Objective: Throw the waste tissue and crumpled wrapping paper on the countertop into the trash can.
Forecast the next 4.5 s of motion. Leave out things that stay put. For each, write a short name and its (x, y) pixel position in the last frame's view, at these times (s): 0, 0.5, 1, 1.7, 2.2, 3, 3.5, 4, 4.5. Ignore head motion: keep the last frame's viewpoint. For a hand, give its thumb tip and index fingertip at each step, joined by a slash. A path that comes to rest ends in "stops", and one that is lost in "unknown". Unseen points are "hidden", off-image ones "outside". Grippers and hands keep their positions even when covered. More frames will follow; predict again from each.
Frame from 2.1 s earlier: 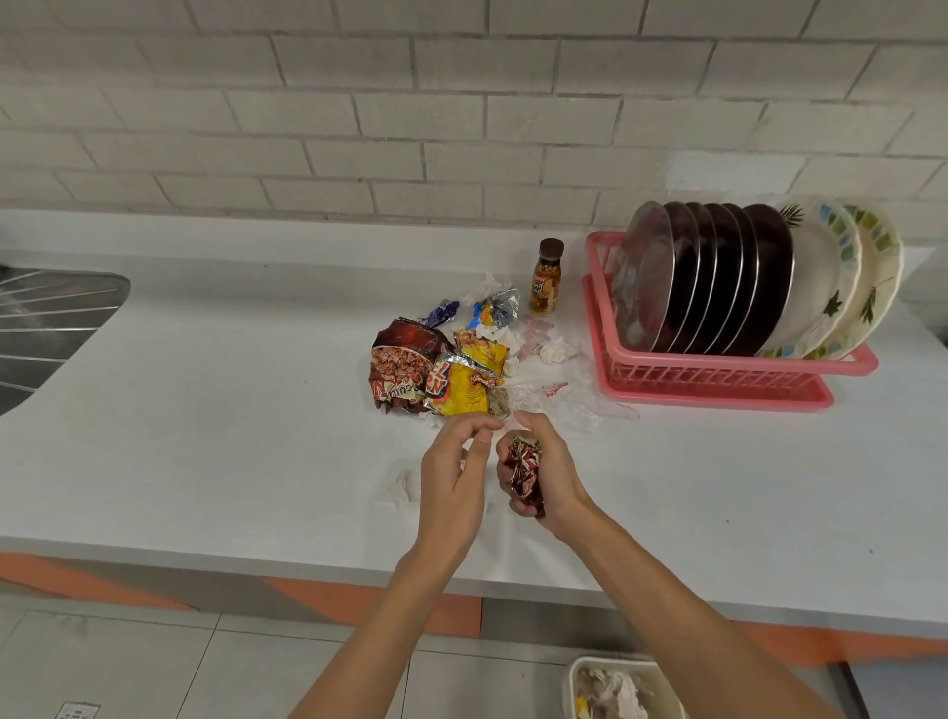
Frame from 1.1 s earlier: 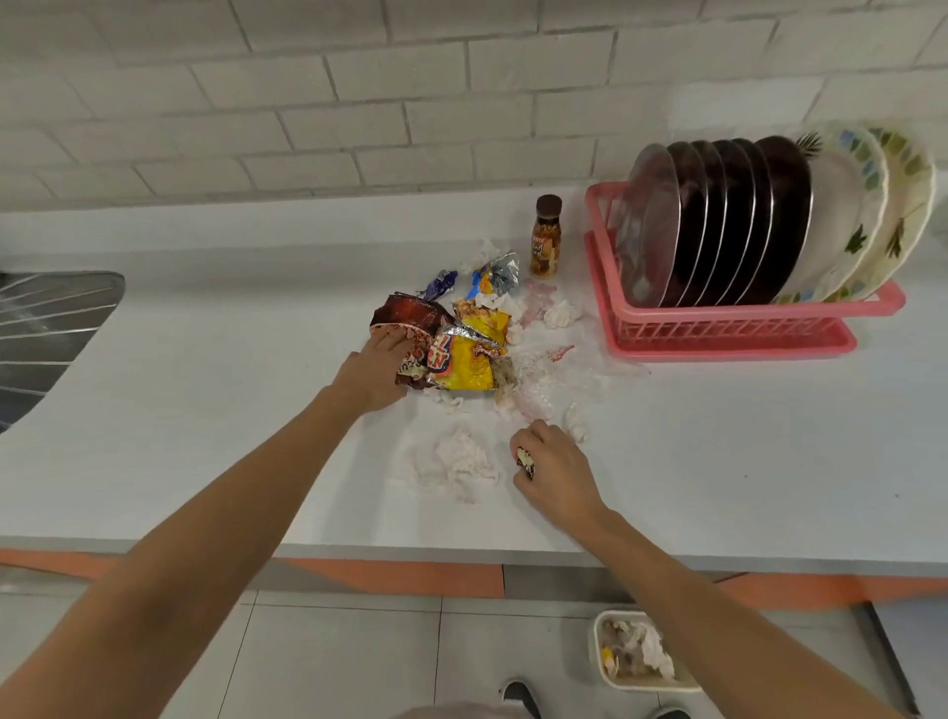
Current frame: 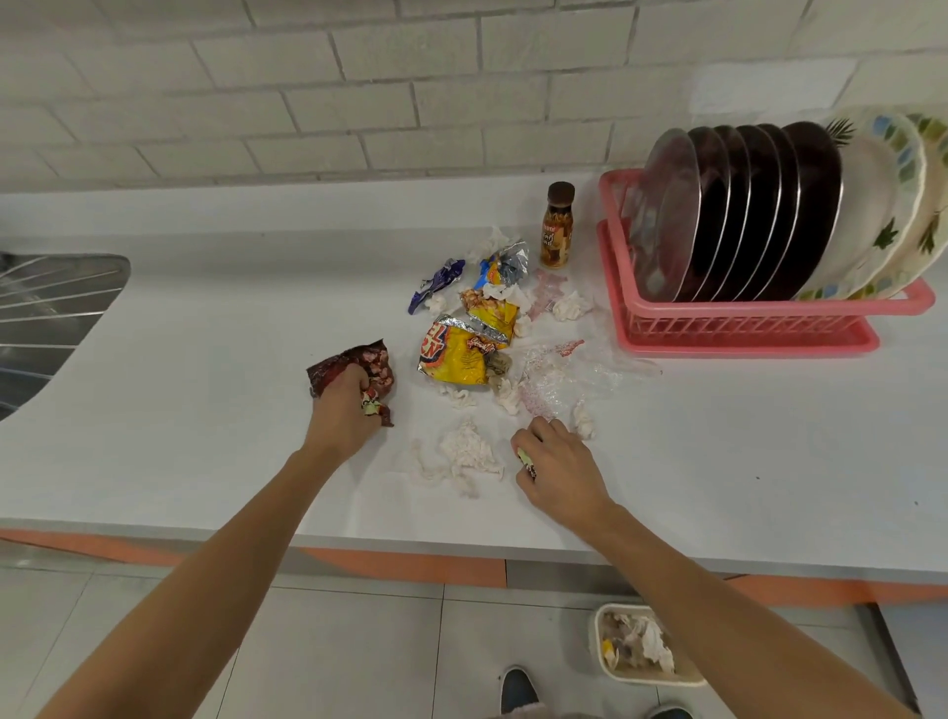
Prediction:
dark red snack wrapper: (527, 463) (528, 464) (530, 465) (529, 463) (530, 459) (665, 525) (913, 700) outside (768, 711)
dark red snack wrapper: (355, 377) (355, 392) (363, 392) (361, 418) (370, 429) (613, 529) (831, 695) outside (720, 682)
left hand: (386, 420)/(365, 392) (386, 411)/(359, 389) (378, 402)/(353, 396) (364, 418)/(369, 416) (374, 434)/(384, 443) (590, 528)/(603, 550) (787, 682)/(785, 670) outside/(784, 683) (729, 690)/(699, 663)
right hand: (534, 476)/(525, 457) (519, 463)/(525, 456) (519, 464)/(525, 456) (517, 462)/(525, 456) (509, 448)/(524, 469) (642, 536)/(683, 564) (865, 677)/(887, 716) outside/(867, 692) outside/(772, 690)

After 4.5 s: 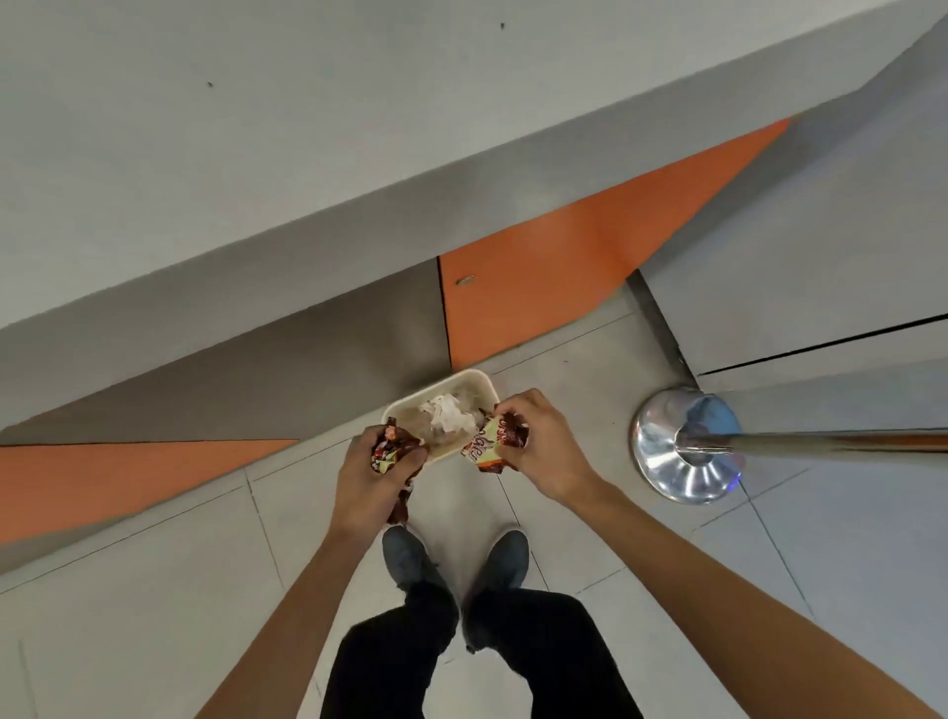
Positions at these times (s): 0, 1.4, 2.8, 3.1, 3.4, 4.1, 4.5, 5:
dark red snack wrapper: (493, 440) (463, 421) (456, 409) (455, 413) stops
dark red snack wrapper: (393, 452) (417, 431) (422, 421) (421, 423) (434, 434) (428, 433) stops
left hand: (431, 448)/(406, 433) (428, 410)/(429, 409) (431, 438)/(435, 435) (436, 440)/(436, 438) (428, 427)/(434, 416) (444, 444)/(463, 417) (359, 481)/(384, 417) unknown
right hand: (502, 456)/(494, 418) (463, 403)/(462, 412) (460, 425)/(460, 429) (474, 431)/(474, 440) (461, 418)/(458, 413) (504, 428)/(498, 409) (455, 452)/(438, 409) outside

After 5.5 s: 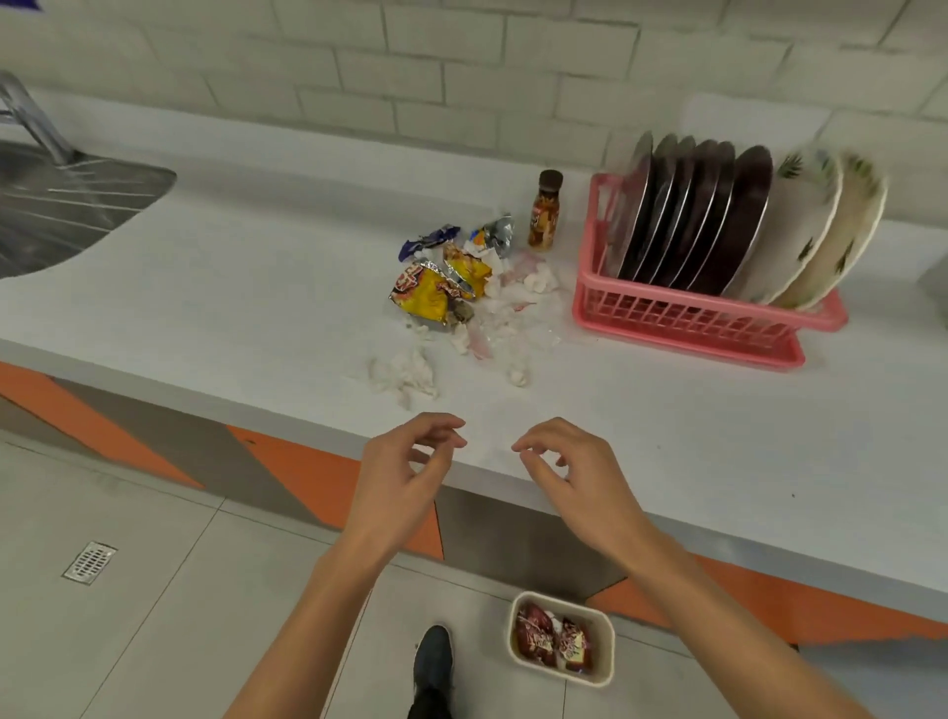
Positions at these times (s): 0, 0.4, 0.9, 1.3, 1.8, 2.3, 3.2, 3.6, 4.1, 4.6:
large crumpled white tissue: (404, 374) (404, 374) (404, 374) (437, 370) (424, 361) (410, 347) (399, 343) (395, 341) (426, 380) (515, 492)
small white tissue wad: (518, 372) (518, 372) (518, 372) (523, 371) (519, 386) (465, 394) hidden hidden hidden hidden
stained white tissue piece: (462, 338) (462, 338) (462, 338) (462, 338) (462, 338) (462, 338) (456, 342) (477, 386) (521, 410) hidden
left hand: (449, 439)/(468, 424) (391, 387)/(399, 366) (440, 400)/(435, 357) (427, 376)/(439, 370) (418, 365)/(429, 375) (402, 348)/(418, 358) (398, 323)/(392, 361) (408, 339)/(390, 356) (450, 363)/(427, 403) (547, 400)/(526, 450)
right hand: (525, 452)/(511, 450) (496, 403)/(489, 401) (516, 402)/(522, 382) (505, 369)/(523, 358) (506, 386)/(514, 380) (468, 393)/(454, 390) (450, 350)/(464, 332) (471, 395)/(478, 385) (498, 388)/(517, 435) (583, 440)/(584, 490)

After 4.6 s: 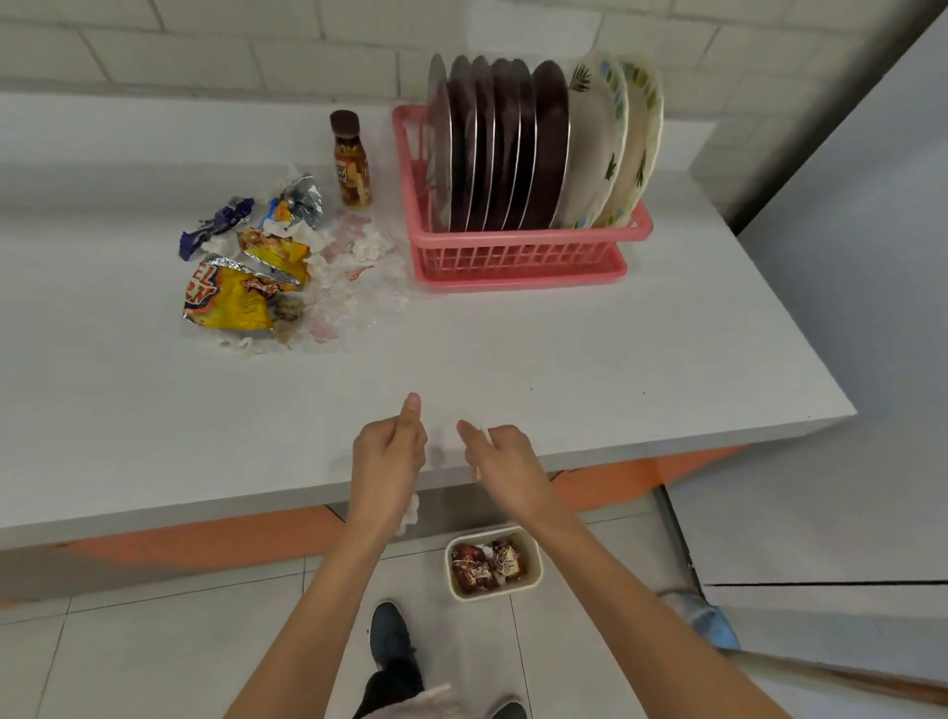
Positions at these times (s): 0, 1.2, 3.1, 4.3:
large crumpled white tissue: (407, 508) (516, 598) (490, 552) (490, 552)
small white tissue wad: hidden (623, 587) (522, 558) hidden
stained white tissue piece: hidden (623, 587) (522, 558) hidden
left hand: (412, 395)/(406, 458) (534, 568)/(542, 576) (496, 542)/(494, 547) (524, 580)/(532, 578)
right hand: (461, 419)/(476, 467) (622, 571)/(616, 595) (513, 556)/(511, 552) (548, 577)/(543, 565)

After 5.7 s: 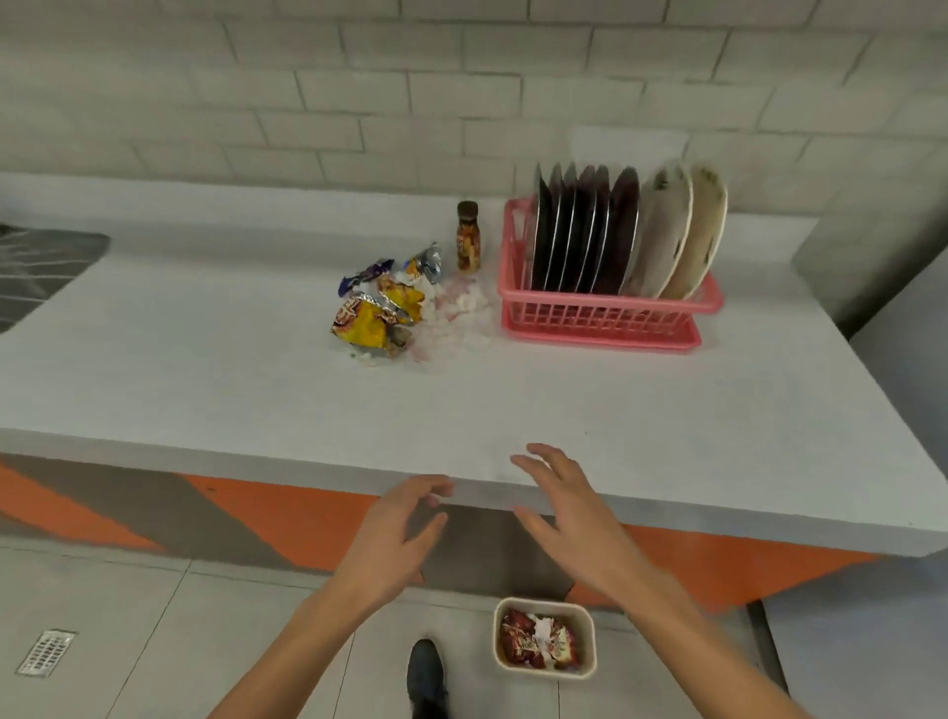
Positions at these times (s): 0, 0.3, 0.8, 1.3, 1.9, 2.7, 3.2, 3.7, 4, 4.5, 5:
large yellow foil snack bag: (366, 322) (366, 322) (372, 320) (355, 312) (386, 329) (403, 372) (433, 361) (443, 386) (456, 409) (558, 524) (628, 673)
thin white tissue scrap: (364, 357) (364, 357) (364, 357) (364, 357) (364, 357) (364, 357) (352, 366) (370, 376) (387, 396) (486, 490) (545, 642)
left hand: (443, 514)/(457, 485) (390, 422)/(404, 397) (379, 337)/(370, 295) (353, 326)/(346, 311) (373, 330)/(366, 323) (400, 366)/(404, 318) (358, 370)/(365, 361) (360, 375)/(382, 372) (396, 387)/(397, 397) (506, 467)/(499, 487) (544, 656)/(561, 644)
right hand: (515, 500)/(510, 450) (448, 412)/(449, 380) (435, 392)/(443, 385) (425, 390)/(436, 384) (395, 298)/(386, 319) (391, 350)/(388, 359) (410, 372)/(427, 366) (425, 375)/(419, 361) (431, 373)/(440, 409) (531, 476)/(551, 523) (635, 647)/(624, 646)

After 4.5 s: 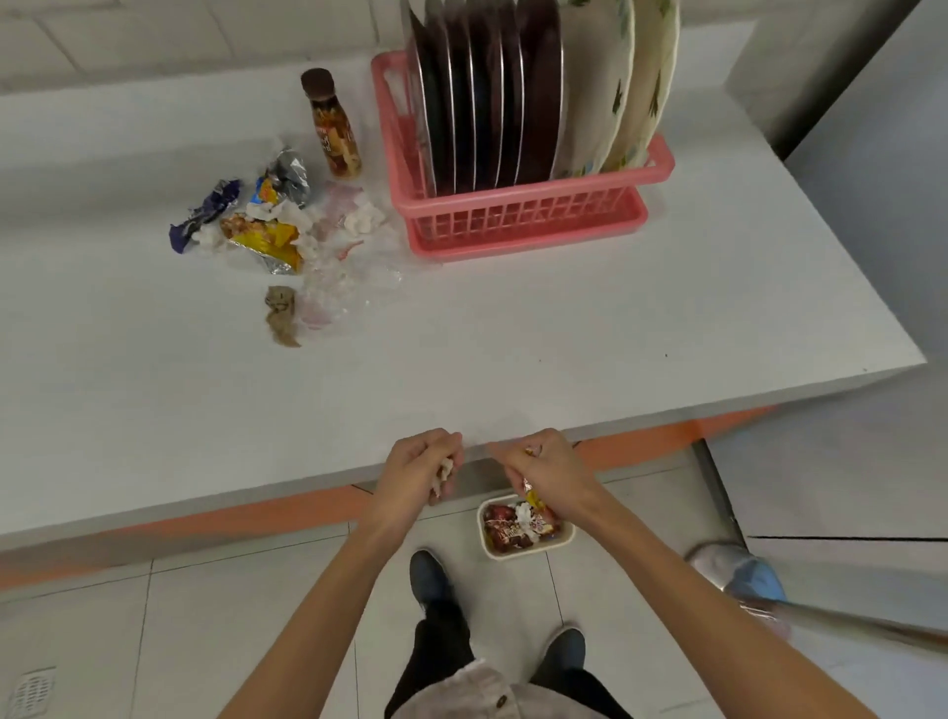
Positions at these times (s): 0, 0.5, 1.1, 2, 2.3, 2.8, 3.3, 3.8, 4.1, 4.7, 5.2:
large yellow foil snack bag: (533, 486) (613, 567) (567, 539) (528, 516) stops
thin white tissue scrap: (443, 474) (537, 566) (522, 531) hidden hidden hidden hidden hidden hidden hidden hidden
clear plastic bag with red print: (341, 285) (341, 285) (341, 285) (341, 285) (341, 285) (341, 285) (341, 285) (341, 285) (341, 285) (331, 287) (354, 303)
left hand: (459, 440)/(457, 471) (538, 580)/(552, 564) (523, 529)/(529, 527) (507, 511)/(512, 509) (517, 525)/(526, 523) (535, 535)/(549, 538) (574, 557)/(593, 552) (485, 489)/(507, 477) (379, 418)/(400, 404) (234, 346)/(229, 325) (235, 345)/(232, 323)
right hand: (491, 443)/(526, 489) (620, 546)/(608, 543) (572, 535)/(569, 523) (525, 534)/(534, 504) (546, 534)/(551, 510) (571, 537)/(563, 543) (596, 538)/(586, 558) (532, 466)/(517, 458) (471, 389)/(456, 383) (338, 281)/(345, 242) (365, 282)/(361, 269)

